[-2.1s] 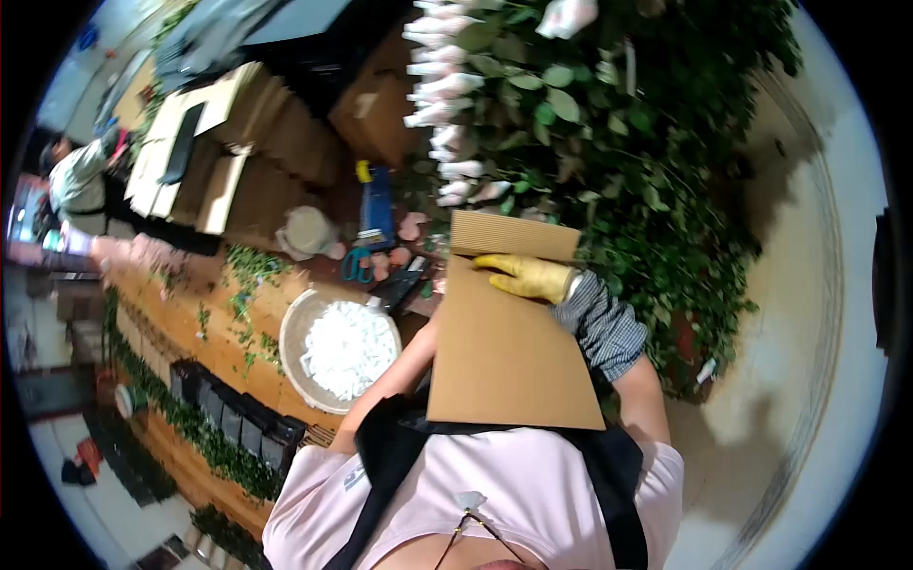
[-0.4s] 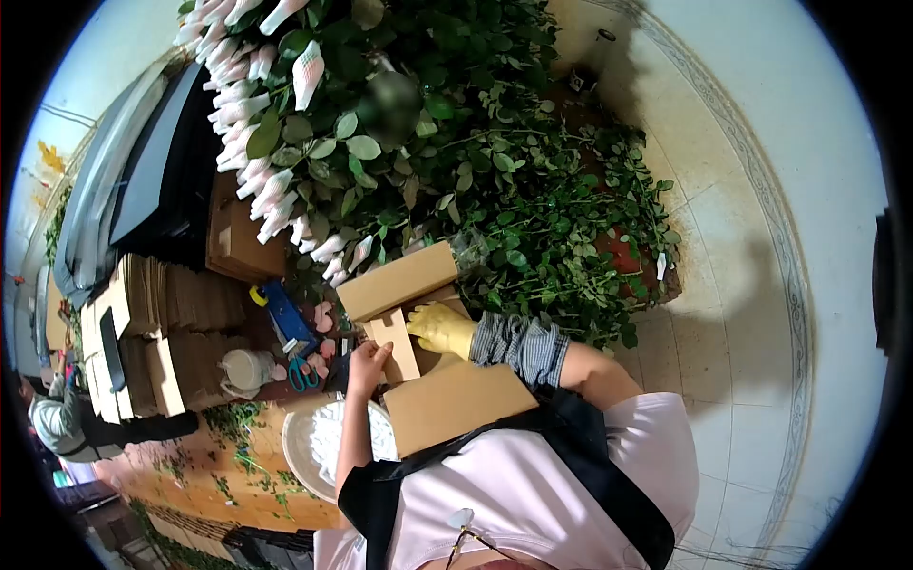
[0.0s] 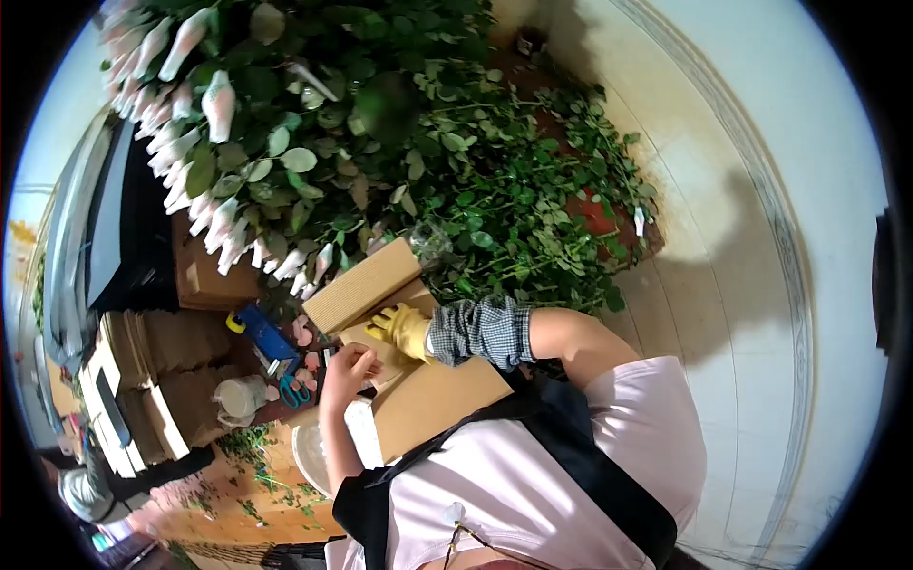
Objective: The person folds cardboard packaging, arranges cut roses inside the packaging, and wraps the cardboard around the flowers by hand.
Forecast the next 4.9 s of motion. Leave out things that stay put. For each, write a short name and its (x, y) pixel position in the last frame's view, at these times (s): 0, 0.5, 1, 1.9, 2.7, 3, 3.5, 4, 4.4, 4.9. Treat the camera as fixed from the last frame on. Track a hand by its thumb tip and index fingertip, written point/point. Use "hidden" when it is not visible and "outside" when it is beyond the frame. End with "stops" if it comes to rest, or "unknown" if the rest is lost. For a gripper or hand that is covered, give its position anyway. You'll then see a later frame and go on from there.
large corrugated cardboard wrap: (414, 363) (398, 337) (402, 321) (396, 323) (391, 317) stops
small cardboard insert: (374, 355) (373, 350) (374, 335) (361, 336) stops
long-stemmed pink rose: hidden hidden hidden (481, 328) (468, 325) (463, 326) (460, 322) hidden hidden hidden
long-stemmed pink rose: hidden hidden hidden hidden (487, 190) (495, 175) (479, 172) (459, 315) stops
left hand: (371, 355)/(374, 362) (411, 370)/(401, 379) (402, 353)/(394, 356) (382, 353)/(392, 354) (389, 373)/(387, 359) (389, 372)/(386, 358) (393, 371)/(391, 351) (393, 371)/(387, 362) (393, 376)/(389, 352) (394, 374)/(389, 348)
right hand: (403, 362)/(368, 327) (395, 366)/(364, 330) (455, 180)/(448, 174) (517, 314)/(505, 309) (474, 199)/(468, 187) (501, 174)/(497, 165) (515, 189)/(510, 173) (477, 306)/(476, 307) (476, 286)/(464, 270) (513, 220)/(513, 216)

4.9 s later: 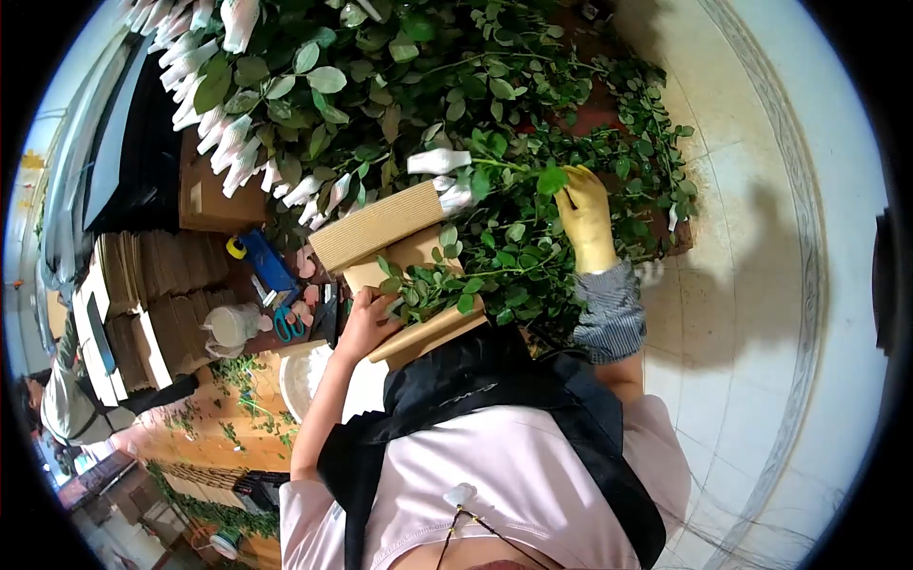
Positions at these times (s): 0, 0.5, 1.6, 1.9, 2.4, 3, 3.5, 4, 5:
long-stemmed pink rose: (528, 171) (462, 266) (475, 263) (476, 262) hidden hidden hidden hidden hidden
long-stemmed pink rose: hidden hidden (549, 140) (548, 121) (461, 245) (467, 258) (468, 242) hidden hidden
long-stemmed pink rose: hidden hidden hidden hidden hidden hidden (564, 153) (444, 231) (449, 238)
white mesh bud sleeve: hidden hidden (462, 154) (457, 126) (361, 285) (377, 271) (378, 268) (374, 272) (366, 280)
white mesh bud sleeve: hidden hidden hidden hidden hidden hidden (469, 129) (353, 271) (362, 265)
left hand: (396, 323)/(394, 295) (396, 325)/(392, 304) (390, 311)/(383, 281) (392, 310)/(382, 281) (392, 312)/(382, 288) (391, 309)/(382, 281) (393, 309)/(382, 282) (394, 310)/(382, 285) (351, 311)/(348, 304)
right hand: (555, 185)/(556, 182) (474, 263)/(477, 268) (567, 144)/(568, 130) (573, 130)/(576, 111) (480, 233)/(458, 230) (492, 221)/(489, 193) (599, 169)/(595, 163) (470, 229)/(461, 224) (459, 250)/(445, 222)

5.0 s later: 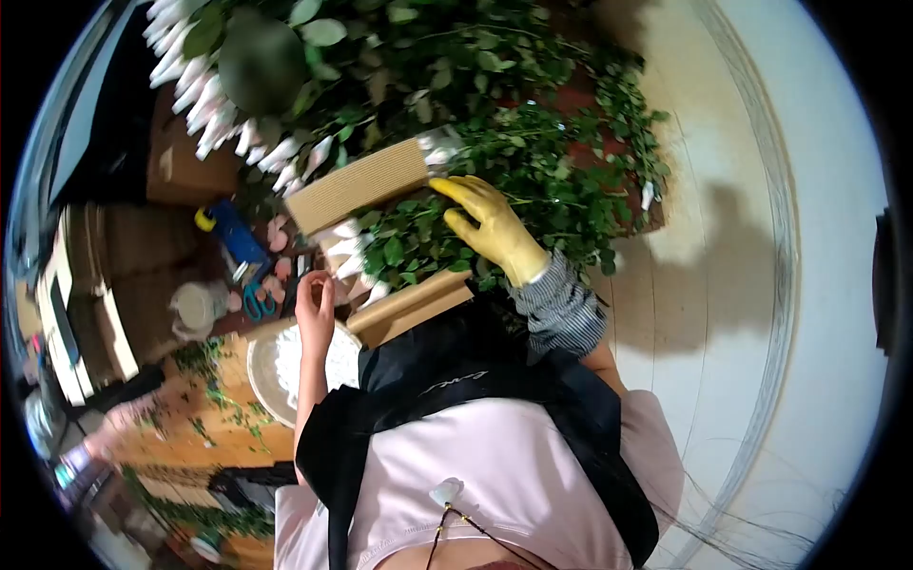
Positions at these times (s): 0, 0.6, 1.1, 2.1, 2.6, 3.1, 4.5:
long-stemmed pink rose: (435, 207) (435, 207) (435, 207) (435, 207) (441, 199) (439, 199) (410, 208)
white mesh bud sleeve: (377, 294) (378, 291) (283, 317) hidden hidden hidden hidden
white mesh bud sleeve: (349, 266) (349, 266) (349, 266) (296, 268) (325, 260) hidden hidden
left hand: (328, 282)/(325, 275) (370, 300)/(361, 303) (282, 313)/(286, 317) (280, 276)/(284, 278) (329, 251)/(329, 259) (345, 255)/(338, 246) (337, 282)/(341, 276)
right hand: (448, 212)/(435, 182) (392, 285)/(395, 275) (378, 281)/(380, 275) (378, 254)/(380, 243) (387, 232)/(393, 228) (380, 227)/(390, 225) (378, 295)/(386, 283)

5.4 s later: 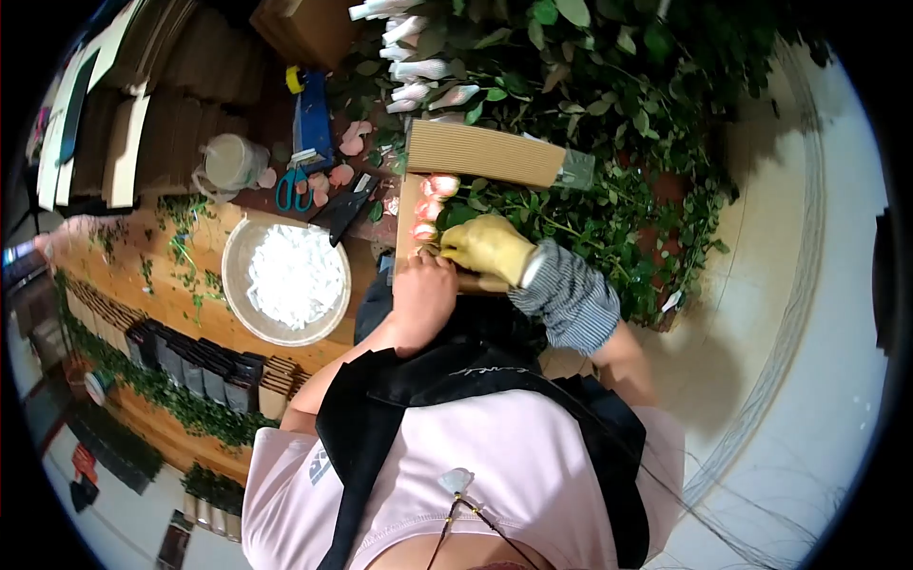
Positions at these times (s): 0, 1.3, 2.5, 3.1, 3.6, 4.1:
large corrugated cardboard wrap: (471, 202) (471, 202) (470, 245) (461, 229) (465, 229) (480, 232)
small cardboard insert: hidden hidden hidden (114, 160) (113, 154) (440, 221)
left hand: (442, 268)/(428, 271) (460, 244)/(444, 227) (428, 222)/(429, 209) (178, 155)/(165, 147) (154, 174)/(113, 153) (427, 208)/(410, 220)
right hand: (450, 252)/(451, 246) (460, 209)/(458, 192) (500, 321)/(499, 307) (459, 234)/(451, 187) (456, 228)/(450, 188) (471, 240)/(473, 220)

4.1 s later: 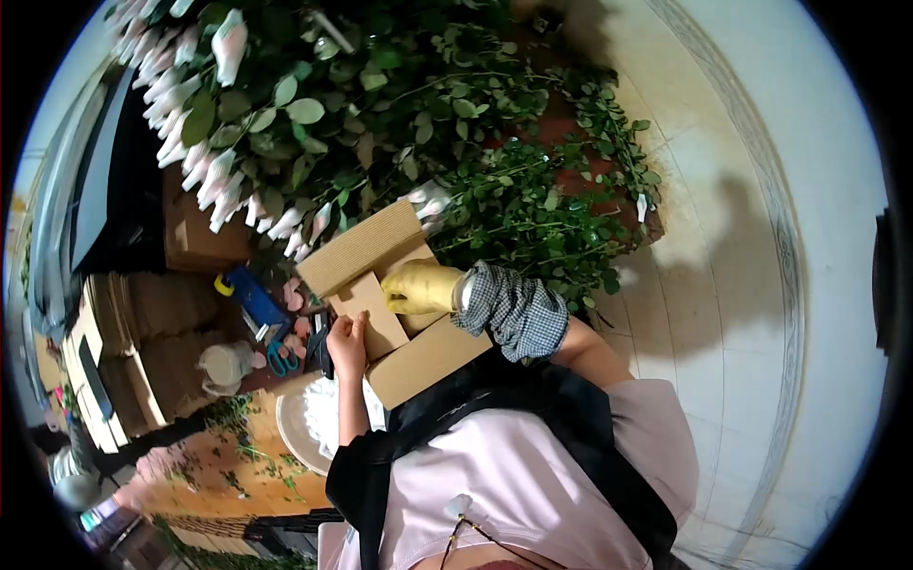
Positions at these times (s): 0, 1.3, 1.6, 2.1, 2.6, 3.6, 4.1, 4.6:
large corrugated cardboard wrap: (399, 302) (389, 283) stops
rose with a reddish leaf: hidden (457, 113) (507, 111) (491, 292) (474, 292) (477, 294) (477, 292) (471, 289)
small bunch of pink roses: hidden hidden hidden hidden outside outside (283, 49) (386, 134)
left hand: (359, 312)/(357, 327) (408, 354)/(382, 329) (409, 356)/(385, 335) (384, 341)/(383, 333) (395, 347)/(385, 337) stops
right hand: (396, 313)/(390, 297) (416, 113)/(417, 116) (524, 105)/(518, 106) (525, 274)/(521, 273) (449, 28)/outside outside (308, 30)/(306, 33) (425, 129)/(410, 124)

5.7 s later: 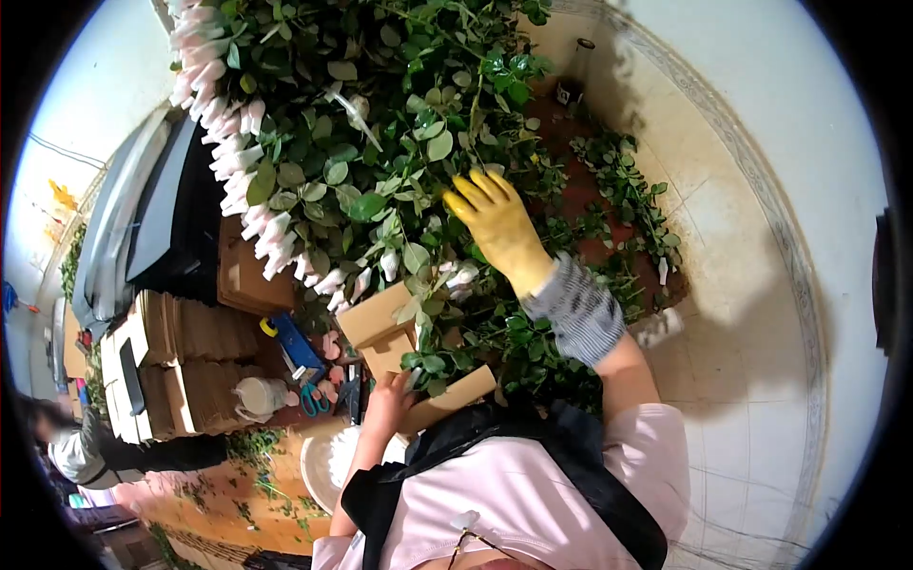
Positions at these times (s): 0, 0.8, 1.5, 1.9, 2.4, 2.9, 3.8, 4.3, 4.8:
long-stemmed pink rose: hidden (480, 299) (482, 342) (478, 340) (479, 342) hidden hidden hidden hidden
long-stemmed pink rose: hidden hidden hidden (383, 3) (399, 43) (482, 311) (480, 317) hidden hidden
long-stemmed pink rose: hidden hidden hidden hidden hidden hidden hidden (417, 173) (576, 236)
right hand: (473, 221)/(455, 196) (512, 279)/(494, 277) (507, 324)/(491, 307) (400, 13)/outside (526, 82)/(522, 71) (531, 295)/(524, 290) (434, 192)/(420, 152) (398, 173)/(381, 162) (589, 265)/(586, 212)

